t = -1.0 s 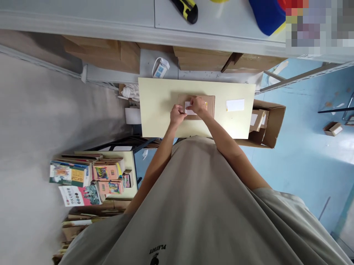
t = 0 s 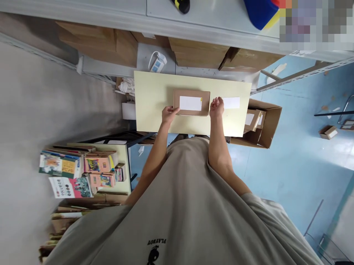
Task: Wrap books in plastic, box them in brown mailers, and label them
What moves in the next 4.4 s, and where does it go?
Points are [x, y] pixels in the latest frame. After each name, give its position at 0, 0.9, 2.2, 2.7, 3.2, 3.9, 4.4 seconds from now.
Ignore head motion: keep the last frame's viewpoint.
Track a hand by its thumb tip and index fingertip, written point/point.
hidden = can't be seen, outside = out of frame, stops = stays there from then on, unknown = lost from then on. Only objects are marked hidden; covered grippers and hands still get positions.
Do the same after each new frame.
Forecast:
brown mailer box with white label: [191, 103] [191, 107] [238, 127] [254, 114] [254, 114] hidden hidden
left hand: [179, 109]/[173, 108] [172, 104]/[172, 109] [244, 120]/[243, 117] [270, 107]/[273, 103] [223, 126]/[224, 124] [151, 153]/[152, 148] [99, 190]/[104, 184]

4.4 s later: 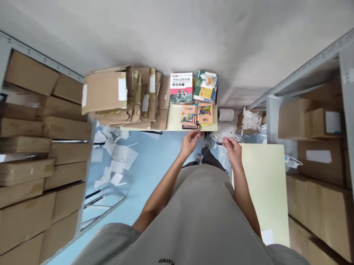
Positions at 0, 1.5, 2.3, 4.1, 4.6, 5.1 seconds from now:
green and yellow paperback book: [206, 86] [206, 86] [206, 86] [202, 81] [140, 75] [138, 101]
left hand: [201, 132]/[201, 131] [137, 96]/[131, 90] [175, 120]/[178, 114] [199, 92]/[197, 88] [124, 80]/[129, 78] [121, 101]/[124, 96]
right hand: [225, 138]/[223, 138] [166, 110]/[170, 112] [183, 125]/[189, 118] [201, 82]/[206, 82] [137, 83]/[147, 84] [135, 106]/[147, 108]

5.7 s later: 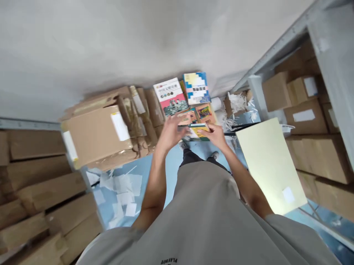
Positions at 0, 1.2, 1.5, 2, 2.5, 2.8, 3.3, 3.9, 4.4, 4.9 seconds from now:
green and yellow paperback book: [196, 132] [326, 169] [336, 173] [336, 173] [345, 174] [323, 170] [321, 168] [326, 176] [316, 169] [310, 170]
left hand: [187, 128]/[186, 120] [325, 171]/[307, 164] [323, 176]/[315, 164] [330, 171]/[309, 163] [324, 180]/[320, 171] [314, 165]/[295, 159] [314, 172]/[301, 167] [317, 168]/[296, 162] [306, 170]/[296, 164] [295, 162]/[284, 151]
right hand: [198, 130]/[204, 134] [317, 172]/[305, 166] [333, 174]/[313, 169] [334, 176]/[319, 168] [334, 177]/[322, 168] [325, 177]/[312, 171] [312, 169]/[305, 163] [329, 179]/[308, 169] [312, 171]/[300, 163] [321, 178]/[302, 169]

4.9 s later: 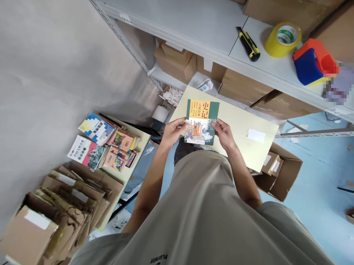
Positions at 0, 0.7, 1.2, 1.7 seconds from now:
left hand: [189, 125]/[186, 119] [184, 123]/[180, 124] [187, 123]/[185, 125] [182, 116]/[186, 120]

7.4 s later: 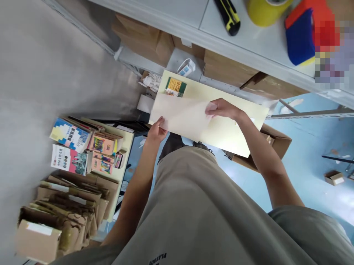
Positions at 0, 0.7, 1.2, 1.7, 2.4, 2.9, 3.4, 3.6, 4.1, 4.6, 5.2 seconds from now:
green and yellow paperback book: [174, 92] [174, 92] [174, 92] [174, 92] [174, 92] [175, 93] [197, 99] [206, 118] [207, 120] [206, 119] [207, 116]
translucent plastic wrap sheet: [181, 116] [187, 117] [180, 109] [187, 114] [186, 112] [190, 113] [193, 114] [192, 114] [192, 114] [192, 112] [186, 111]
left hand: [164, 119]/[161, 116] [170, 120]/[166, 111] [166, 107]/[162, 100] [181, 119]/[179, 107] [172, 100]/[175, 98] [174, 88]/[170, 86] [191, 94]/[188, 94] [204, 112]/[200, 113] [203, 115]/[201, 114] [201, 113]/[199, 112] [203, 119]/[198, 114]
right hand: [204, 116]/[207, 114] [213, 118]/[216, 122] [206, 110]/[207, 113] [229, 127]/[231, 127] [175, 108]/[177, 111] [176, 109]/[177, 113] [200, 112]/[195, 116] [214, 118]/[208, 122] [223, 126]/[221, 126] [223, 127]/[223, 130] [203, 121]/[202, 122]

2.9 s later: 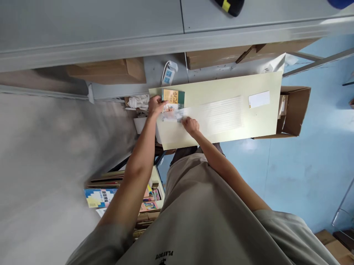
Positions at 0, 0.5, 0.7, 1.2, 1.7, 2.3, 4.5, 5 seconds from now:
green and yellow paperback book: [173, 105] [208, 108] [220, 117] [218, 116] [216, 115] [218, 112] [197, 119] [197, 120]
left hand: [168, 99]/[163, 100] [198, 105]/[192, 104] [213, 111]/[209, 113] [211, 112]/[208, 112] [208, 111]/[205, 110] [214, 116]/[206, 113] [189, 131]/[190, 131] [187, 127]/[188, 117]
right hand: [181, 121]/[184, 123] [209, 112]/[205, 118] [227, 112]/[220, 117] [239, 114]/[235, 114] [239, 115]/[240, 118] [215, 119]/[214, 119] [186, 111]/[187, 106] [195, 116]/[189, 108]

